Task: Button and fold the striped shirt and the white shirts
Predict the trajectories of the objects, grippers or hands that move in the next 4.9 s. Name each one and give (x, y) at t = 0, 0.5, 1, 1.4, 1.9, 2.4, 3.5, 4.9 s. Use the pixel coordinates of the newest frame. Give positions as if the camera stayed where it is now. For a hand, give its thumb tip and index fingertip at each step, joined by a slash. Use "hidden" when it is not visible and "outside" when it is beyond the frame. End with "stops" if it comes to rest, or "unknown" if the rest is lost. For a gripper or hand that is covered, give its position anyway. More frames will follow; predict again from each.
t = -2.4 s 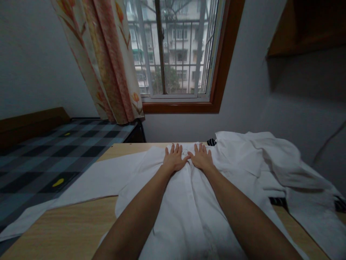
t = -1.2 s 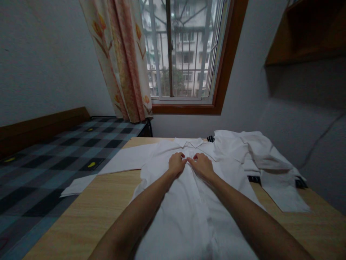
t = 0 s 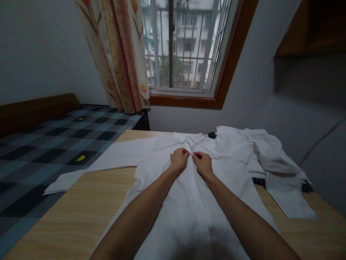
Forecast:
white long-sleeved shirt: (193, 188) (194, 188) (194, 188) (195, 188) (195, 188) (195, 189) (195, 188) (194, 198)
left hand: (188, 153)/(188, 154) (188, 153)/(188, 156) (189, 155)/(191, 156) (188, 155)/(190, 153) (188, 155)/(190, 155) (188, 155)/(190, 154) (188, 153)/(189, 150) (188, 177)/(191, 170)
right hand: (193, 155)/(192, 154) (193, 156)/(191, 154) (193, 156)/(191, 156) (192, 156)/(192, 157) (194, 154)/(193, 156) (195, 154)/(194, 155) (197, 154)/(196, 154) (193, 180)/(194, 171)

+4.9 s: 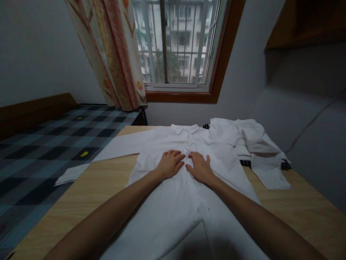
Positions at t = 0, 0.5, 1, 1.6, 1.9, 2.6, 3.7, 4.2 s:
white long-sleeved shirt: (188, 179) (187, 179) (189, 179) (188, 178) (189, 173) stops
left hand: (183, 162)/(186, 157) (176, 228)/(172, 223) unknown
right hand: (188, 164)/(188, 157) (191, 154)/(191, 152) (201, 186)/(196, 176) (186, 157)/(188, 155) (192, 155)/(191, 155) stops

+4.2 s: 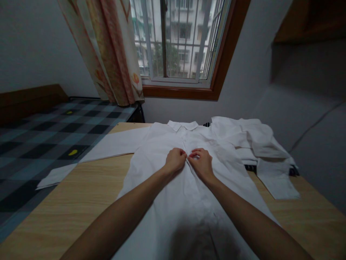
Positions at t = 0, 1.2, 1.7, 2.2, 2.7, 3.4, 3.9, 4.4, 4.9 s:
white long-sleeved shirt: (188, 178) (183, 177) (184, 183) (185, 187) (181, 189) (185, 180) stops
left hand: (185, 156)/(186, 158) (179, 155)/(178, 144) (191, 240)/(192, 210) outside (164, 177)/(164, 179) (183, 174)/(184, 171) (183, 171)/(182, 174) (182, 173)/(183, 176) (183, 174)/(183, 178)
right hand: (190, 157)/(190, 158) (195, 159)/(197, 147) (197, 159)/(197, 155) (221, 252)/(224, 245) (180, 206)/(184, 202) (191, 172)/(190, 174) (193, 173)/(191, 171) (190, 172)/(189, 172) (189, 172)/(187, 174)

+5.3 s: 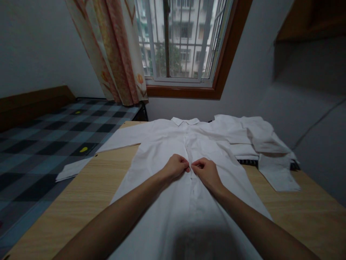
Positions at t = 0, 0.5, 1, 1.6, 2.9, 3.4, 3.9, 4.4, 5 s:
white long-sleeved shirt: (190, 173) (189, 173) (189, 173) (190, 175) (192, 180) stops
left hand: (188, 165)/(189, 171) (187, 165)/(187, 170) (187, 163)/(189, 167) (188, 171)/(187, 169) (190, 201)/(191, 197) (196, 197)/(194, 198) (195, 193)/(191, 198) (193, 193)/(191, 198) (197, 188)/(192, 197)
right hand: (193, 166)/(192, 166) (193, 166)/(192, 167) (193, 165)/(193, 168) (197, 176)/(196, 168) (199, 195)/(198, 187) (206, 195)/(208, 199) (201, 193)/(202, 196) (198, 194)/(195, 192) (195, 195)/(192, 194)

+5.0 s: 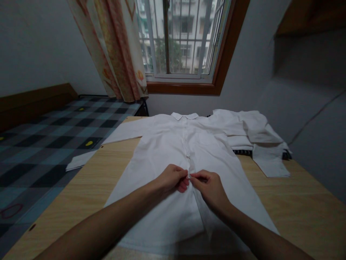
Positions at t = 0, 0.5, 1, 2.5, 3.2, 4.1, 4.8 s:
left hand: (193, 172)/(189, 180) (189, 174)/(187, 180) (189, 175)/(188, 182) (190, 174)/(189, 184) (194, 183)/(196, 188) (190, 176)/(187, 178) (193, 180)/(192, 182)
right hand: (191, 178)/(188, 178) (187, 187)/(184, 183) (191, 177)/(190, 179) (193, 182)/(190, 184) (193, 177)/(196, 181) (196, 174)/(199, 177) (198, 177)/(196, 178)

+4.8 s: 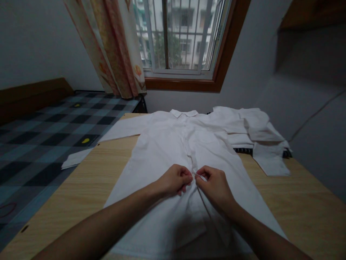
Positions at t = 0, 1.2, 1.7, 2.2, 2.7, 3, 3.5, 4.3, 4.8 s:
left hand: (193, 179)/(191, 181) (194, 176)/(192, 180) (192, 175)/(191, 179) (196, 176)/(191, 175) (194, 174)/(189, 172) (191, 233)/(186, 219) (189, 239)/(186, 231) (180, 193)/(177, 193) (191, 202)/(196, 203)
right hand: (197, 176)/(195, 177) (193, 179)/(192, 177) (192, 179)/(193, 179) (191, 178)/(195, 179) (195, 176)/(196, 173) (211, 215)/(206, 190) (232, 202)/(230, 202) (197, 215)/(198, 215) (197, 181)/(198, 182)

